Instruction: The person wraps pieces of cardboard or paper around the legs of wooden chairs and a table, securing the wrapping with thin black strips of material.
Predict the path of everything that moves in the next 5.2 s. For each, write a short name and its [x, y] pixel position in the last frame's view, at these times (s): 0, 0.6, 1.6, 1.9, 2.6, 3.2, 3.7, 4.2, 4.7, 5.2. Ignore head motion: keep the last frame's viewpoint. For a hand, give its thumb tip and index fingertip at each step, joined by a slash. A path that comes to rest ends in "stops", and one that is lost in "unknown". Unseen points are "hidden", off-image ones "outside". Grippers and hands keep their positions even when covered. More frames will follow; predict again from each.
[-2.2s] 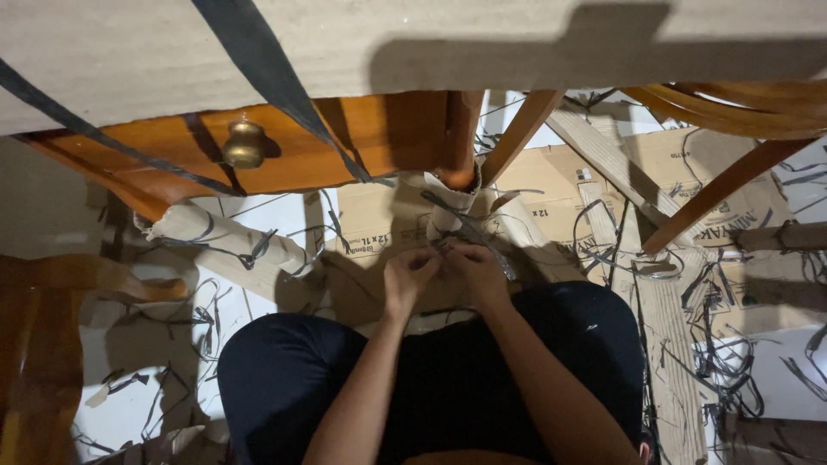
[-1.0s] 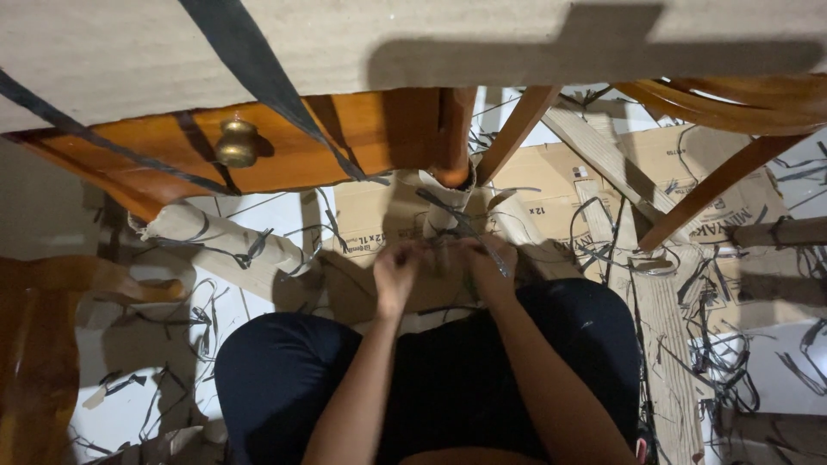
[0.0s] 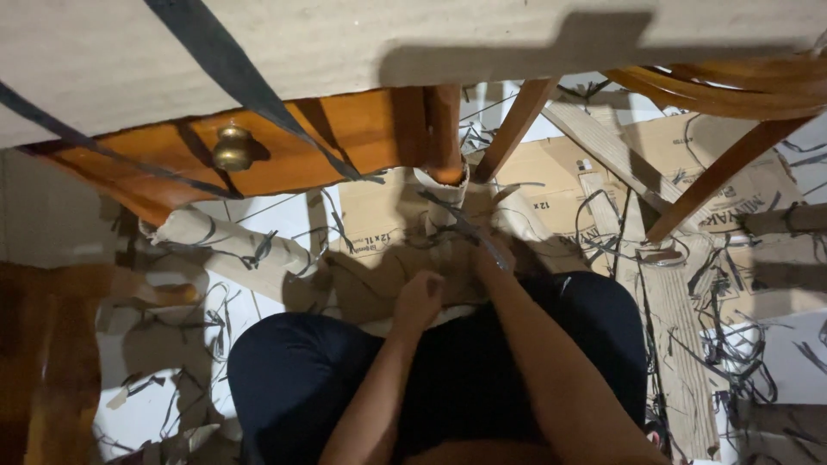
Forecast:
thin black tying strip: hidden [453, 284] [493, 266] [496, 263] [499, 256] [490, 238] [480, 255] [473, 253] [442, 236] [426, 242]
left hand: [441, 283]/[440, 280] [446, 288]/[449, 281] [496, 255]/[490, 252] [484, 247]/[481, 257] [483, 283]/[467, 265] [474, 251]/[480, 239] [448, 256]/[458, 251] [430, 273]/[434, 268] [402, 240]/[394, 225] [416, 242]/[411, 242]
right hand: [471, 250]/[479, 236] [500, 241]/[506, 236] [498, 264]/[495, 261] [521, 248]/[511, 249] [526, 233]/[531, 222] [496, 237]/[491, 221] [489, 264]/[483, 261] [510, 235]/[512, 245] [496, 233]/[486, 217] [462, 236]/[469, 240]

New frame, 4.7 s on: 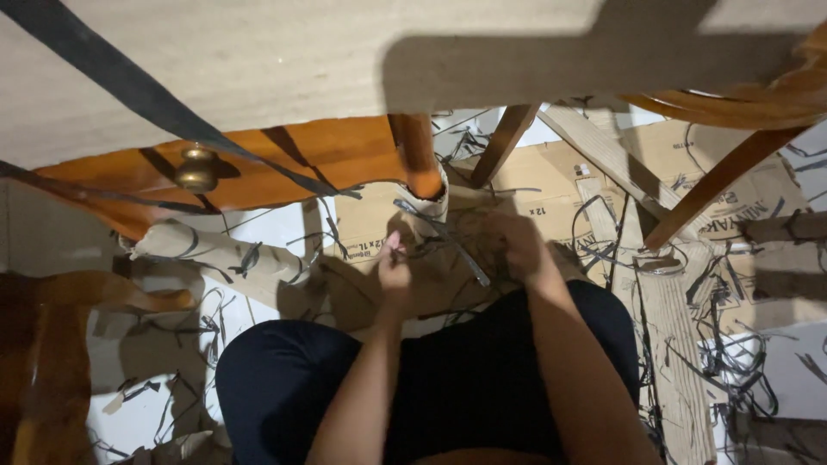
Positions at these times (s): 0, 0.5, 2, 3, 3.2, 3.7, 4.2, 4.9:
thin black tying strip: [439, 245] [424, 249] [427, 261] [427, 265] [437, 273] [431, 266] [430, 264] [438, 276]
left hand: [399, 249]/[391, 233] [415, 250]/[410, 249] [429, 274]/[435, 272] [419, 270]/[400, 261] [437, 273]/[439, 275] [411, 279]/[421, 271] [425, 274]/[410, 275] [438, 277]/[432, 270]
right hand: [494, 243]/[484, 226] [462, 242]/[468, 247] [439, 270]/[433, 259] [445, 276]/[441, 278] [440, 275]/[435, 275] [448, 263]/[448, 265] [441, 270]/[462, 271] [437, 286]/[444, 271]

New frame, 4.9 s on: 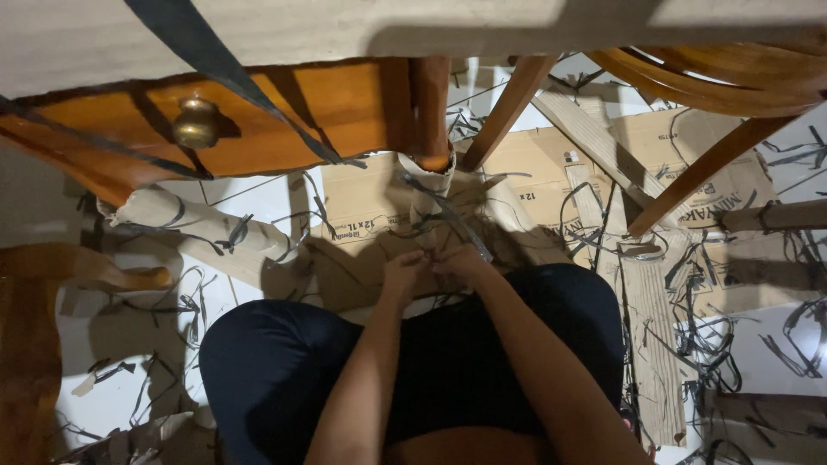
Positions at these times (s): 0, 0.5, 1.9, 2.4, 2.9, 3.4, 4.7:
right hand: [429, 270]/[436, 256] [440, 261]/[441, 267] [433, 250]/[437, 248] [431, 257]/[435, 251] [448, 261]/[443, 261] [437, 257]/[437, 255] [435, 262]/[437, 255]

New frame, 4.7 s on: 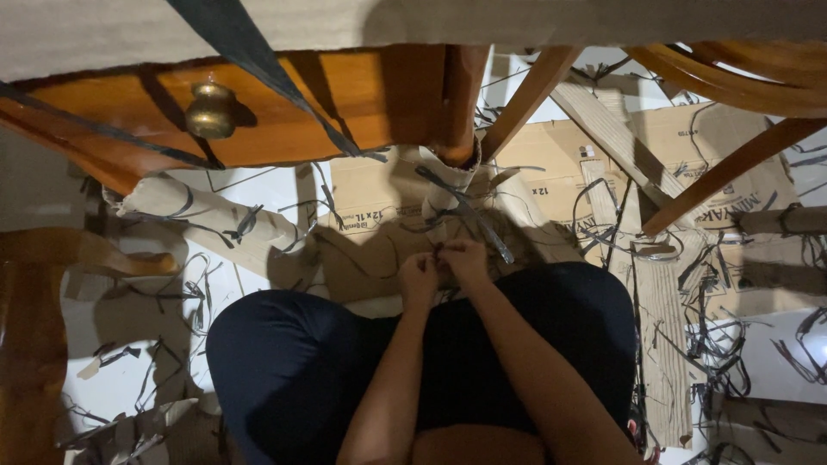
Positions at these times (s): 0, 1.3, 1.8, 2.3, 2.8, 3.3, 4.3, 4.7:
left hand: [430, 259]/[433, 258] [437, 256]/[432, 251] [427, 250]/[430, 248] [432, 255]/[433, 253] [442, 253]/[438, 252] [435, 250]/[434, 249] [436, 249]/[431, 246] [442, 244]/[434, 244]
right hand: [440, 254]/[443, 247] [438, 255]/[442, 259] [462, 250]/[452, 245] [461, 255]/[454, 243] [448, 253]/[448, 248] [448, 246]/[447, 246] [449, 251]/[445, 248] [454, 249]/[458, 259]

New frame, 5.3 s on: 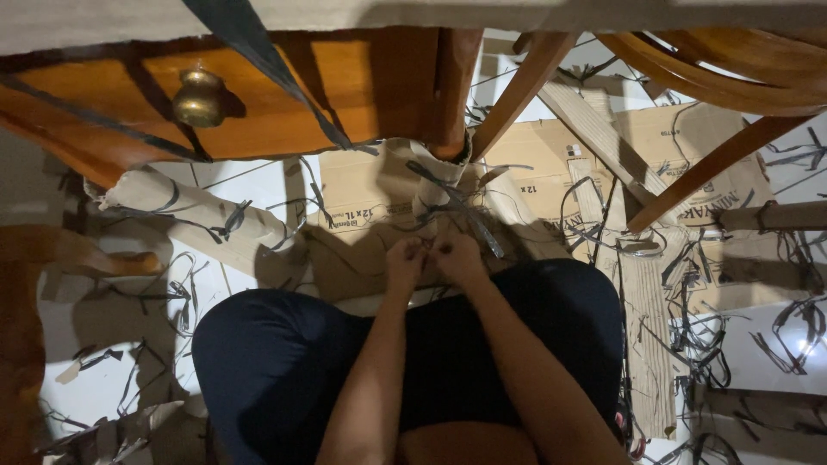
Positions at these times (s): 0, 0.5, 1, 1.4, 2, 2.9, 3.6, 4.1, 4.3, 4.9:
thin black tying strip: [429, 245] [433, 239] [431, 240] [429, 241] [427, 241] [434, 241] [433, 237] [446, 232] [462, 235] [475, 245]
small cutting blade: hidden hidden hidden hidden hidden hidden hidden hidden [522, 307] [513, 333]
left hand: [426, 249]/[422, 243] [425, 242]/[423, 243] [422, 244]/[419, 244] [423, 246]/[419, 242] [422, 249]/[418, 244] [428, 248]/[425, 244] [417, 241]/[414, 238] [433, 248]/[424, 239] [456, 250]/[455, 238] [488, 262]/[487, 249]
right hand: [437, 249]/[439, 248] [436, 244]/[435, 242] [435, 244]/[436, 240] [431, 242]/[436, 245] [435, 243]/[439, 236] [444, 246]/[444, 238] [449, 236]/[453, 237] [486, 332]/[500, 302] [482, 354]/[488, 350] [511, 351]/[517, 362]

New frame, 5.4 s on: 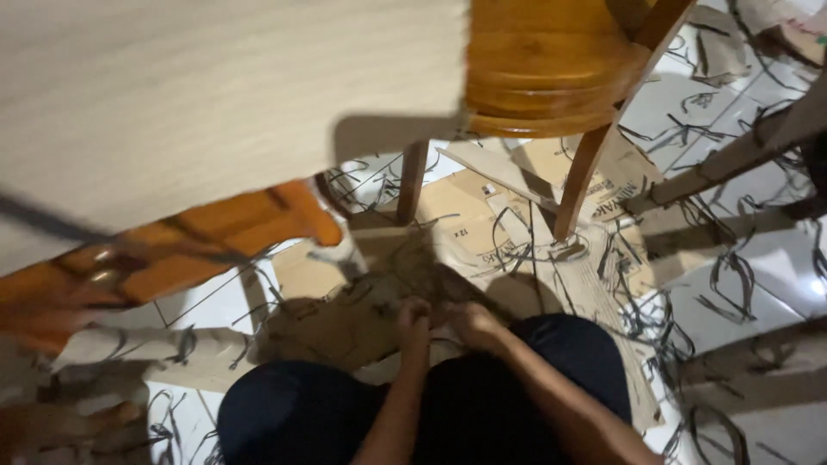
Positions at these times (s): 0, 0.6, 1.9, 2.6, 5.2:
thin black tying strip: [394, 307] hidden [371, 301] [370, 299] hidden
small cutting blade: [441, 314] [444, 246] [465, 273] [462, 286] [321, 296]
left hand: [424, 317]/[426, 305] [434, 232]/[427, 230] [383, 304]/[387, 303] [348, 312]/[356, 306] [204, 283]/[156, 300]
right hand: [442, 312]/[444, 311] [444, 257]/[439, 244] [484, 267]/[471, 267] [458, 309]/[469, 314] [317, 330]/[320, 305]

